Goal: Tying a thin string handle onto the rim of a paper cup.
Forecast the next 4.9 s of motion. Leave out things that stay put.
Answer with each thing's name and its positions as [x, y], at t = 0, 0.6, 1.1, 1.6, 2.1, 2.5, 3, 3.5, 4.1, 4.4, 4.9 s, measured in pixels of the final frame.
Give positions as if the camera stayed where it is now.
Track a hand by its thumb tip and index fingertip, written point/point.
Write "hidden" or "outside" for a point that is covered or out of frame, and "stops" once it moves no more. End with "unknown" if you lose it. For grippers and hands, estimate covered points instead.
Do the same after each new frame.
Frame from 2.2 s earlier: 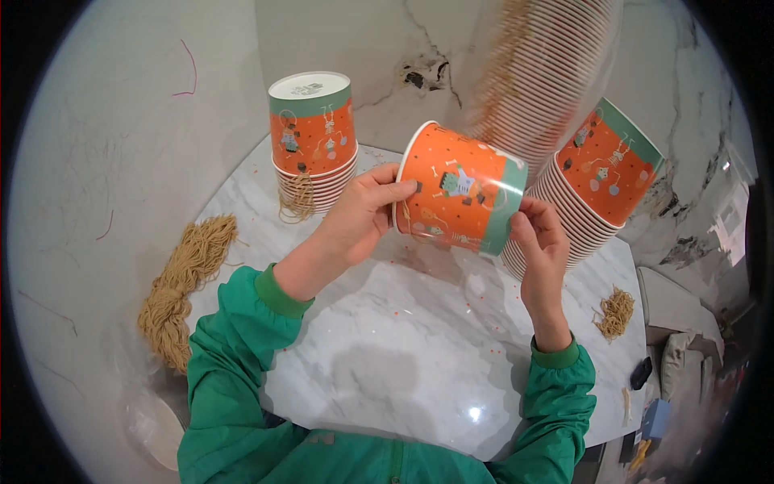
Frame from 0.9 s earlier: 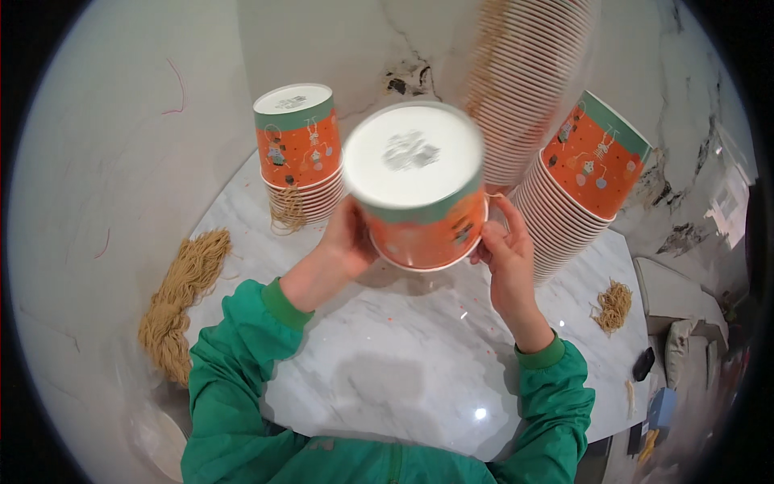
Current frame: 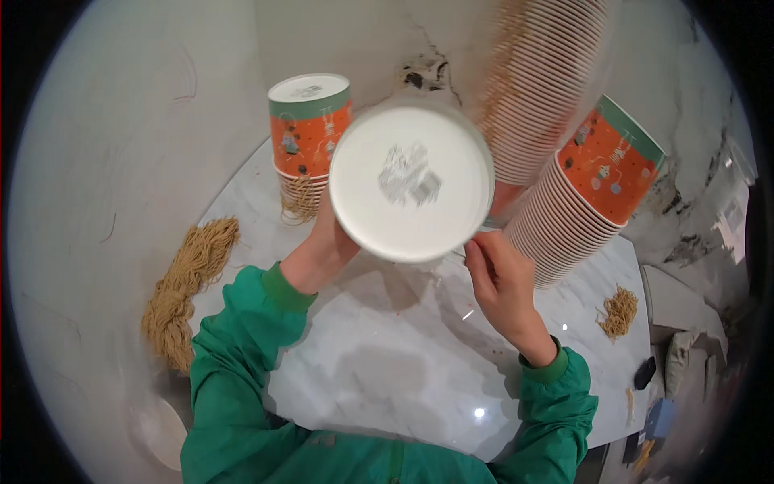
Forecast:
orange and green paper cup with string handle: [411, 181] [421, 154] [429, 129] [503, 142] [481, 133] [454, 119] [435, 108] [413, 111] [371, 168] [388, 136] [446, 95]
right hand: [472, 244]/[470, 240] [485, 226]/[486, 205] [516, 187]/[501, 183] [547, 192]/[534, 173] [532, 177]/[517, 170] [521, 181]/[520, 163] [487, 210]/[495, 160] [523, 178]/[515, 168] [498, 194]/[491, 203] [424, 231]/[418, 240] [530, 149]/[500, 142]

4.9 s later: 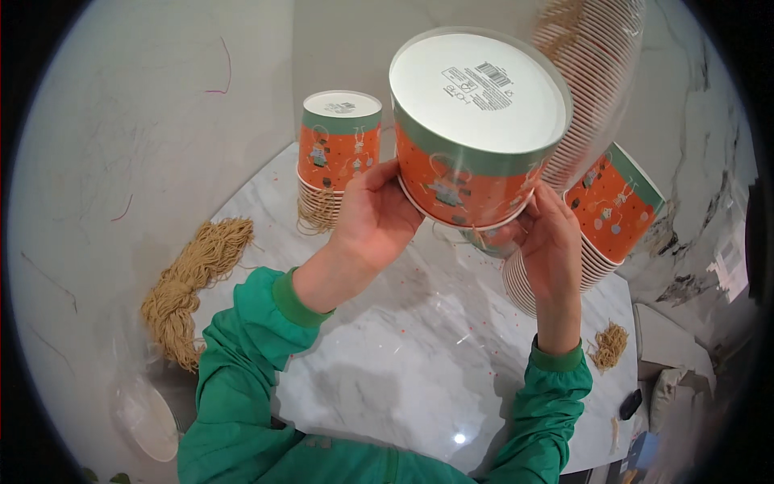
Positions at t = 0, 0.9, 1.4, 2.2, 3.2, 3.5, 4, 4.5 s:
orange and green paper cup with string handle: [476, 131] [552, 239] [535, 235] [490, 166] [445, 87] [389, 75] [355, 81] [347, 98]
left hand: [390, 161]/[413, 145] [458, 124]/[506, 174] [480, 177]/[468, 197] [420, 159]/[421, 163] [382, 93]/[384, 51] [359, 88]/[332, 36] [331, 92]/[305, 56] [324, 106]/[299, 77]
right hand: [545, 189]/[519, 179] [575, 198]/[546, 186] [574, 220]/[547, 208] [537, 194]/[526, 188] [479, 151]/[466, 142] [435, 118]/[437, 100] [399, 112]/[402, 98] [388, 125]/[389, 113]

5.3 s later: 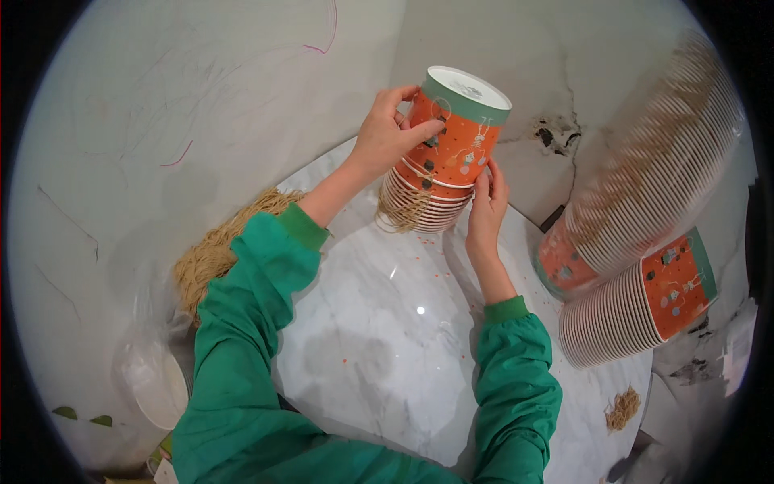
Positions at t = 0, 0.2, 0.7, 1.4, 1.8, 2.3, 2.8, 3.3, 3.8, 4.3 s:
left hand: [435, 127]/[416, 91] [437, 134]/[415, 96] [432, 141]/[409, 101] [425, 143]/[404, 106] [428, 145]/[406, 114] [426, 147]/[405, 118] [418, 155]/[398, 128] [411, 153]/[394, 139] [374, 191]/[365, 194] [487, 233]/[481, 238]
right hand: [484, 172]/[486, 161] [484, 174]/[486, 161] [479, 179]/[485, 163] [477, 181]/[484, 165] [476, 180]/[482, 165] [474, 182]/[481, 167] [471, 184]/[480, 168] [470, 191]/[478, 175] [466, 268]/[469, 249] [528, 327]/[529, 308]

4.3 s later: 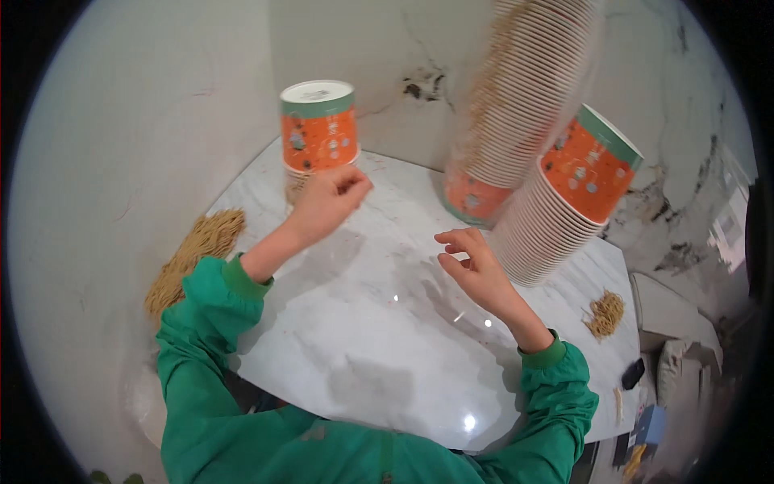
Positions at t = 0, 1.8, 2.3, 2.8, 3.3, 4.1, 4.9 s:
left hand: [366, 188]/[365, 194] [549, 205]/[556, 163] [553, 183]/[567, 155] [557, 187]/[573, 150] [562, 194]/[570, 148] [563, 192]/[567, 142] [565, 201]/[564, 143]
right hand: [442, 259]/[438, 242] [622, 221]/[611, 199] [623, 220]/[613, 198] [630, 215]/[618, 193] [632, 211]/[617, 193] [619, 234]/[619, 193] [611, 237]/[620, 189]

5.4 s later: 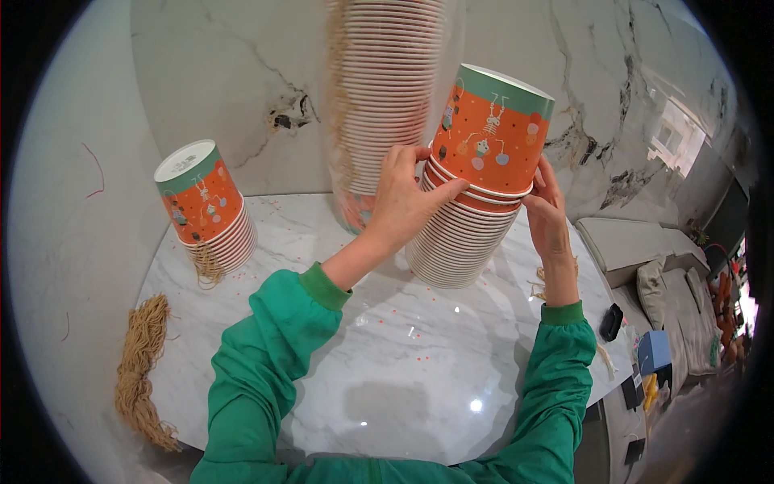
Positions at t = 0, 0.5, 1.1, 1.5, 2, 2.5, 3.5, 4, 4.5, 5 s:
orange and green paper cup: [492, 131] [490, 132] [495, 120] [499, 106] [530, 59] [451, 54] [368, 196] [323, 255] [339, 250] [329, 250]
left hand: [460, 188]/[423, 152] [459, 189]/[424, 163] [458, 190]/[427, 138] [462, 164]/[442, 115] [477, 109]/[463, 64] [414, 135]/[415, 104] [310, 211]/[319, 200] [282, 191]/[300, 204] [306, 240]/[300, 216] [326, 284]/[330, 272]
right hand: [526, 199]/[531, 150] [523, 198]/[531, 156] [526, 185]/[536, 155] [538, 172]/[546, 134] [561, 131]/[572, 91] [527, 151]/[581, 70] [420, 250]/[421, 210] [391, 294]/[355, 277] [396, 291]/[358, 269] [403, 259]/[367, 235]

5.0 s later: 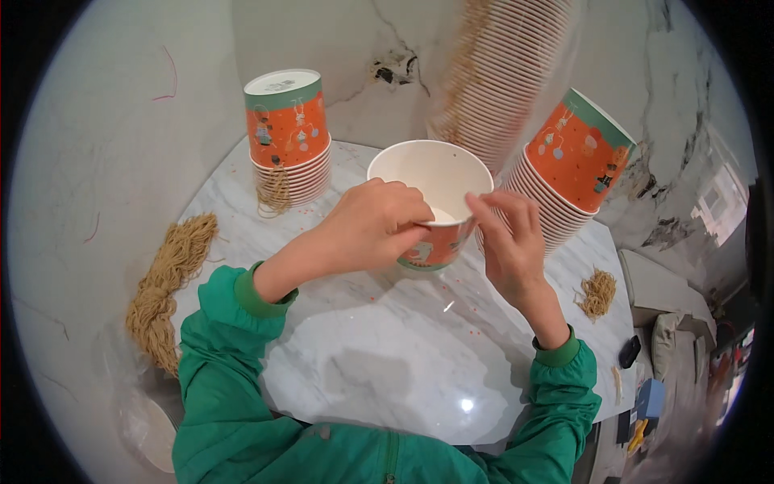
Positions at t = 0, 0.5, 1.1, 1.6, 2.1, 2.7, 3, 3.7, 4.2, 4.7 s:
orange and green paper cup: [429, 202] [418, 198] [422, 205] [418, 207] [415, 197] [436, 199] [419, 198] [412, 171] [422, 170] [440, 159]
left hand: [418, 234]/[425, 224] [403, 181]/[409, 181] [406, 184]/[412, 188] [395, 181]/[404, 177] [387, 166]/[398, 162] [416, 213]/[420, 196] [412, 212]/[419, 186] [386, 167]/[353, 102] [391, 190]/[382, 134] [434, 224]/[379, 130]
right hand: [491, 230]/[473, 197] [469, 245]/[468, 239] [475, 228]/[472, 235] [473, 228]/[474, 218] [456, 246]/[461, 236] [495, 220]/[489, 218] [478, 227]/[495, 204] [471, 198]/[475, 186] [492, 173]/[508, 143] [440, 200]/[487, 153]

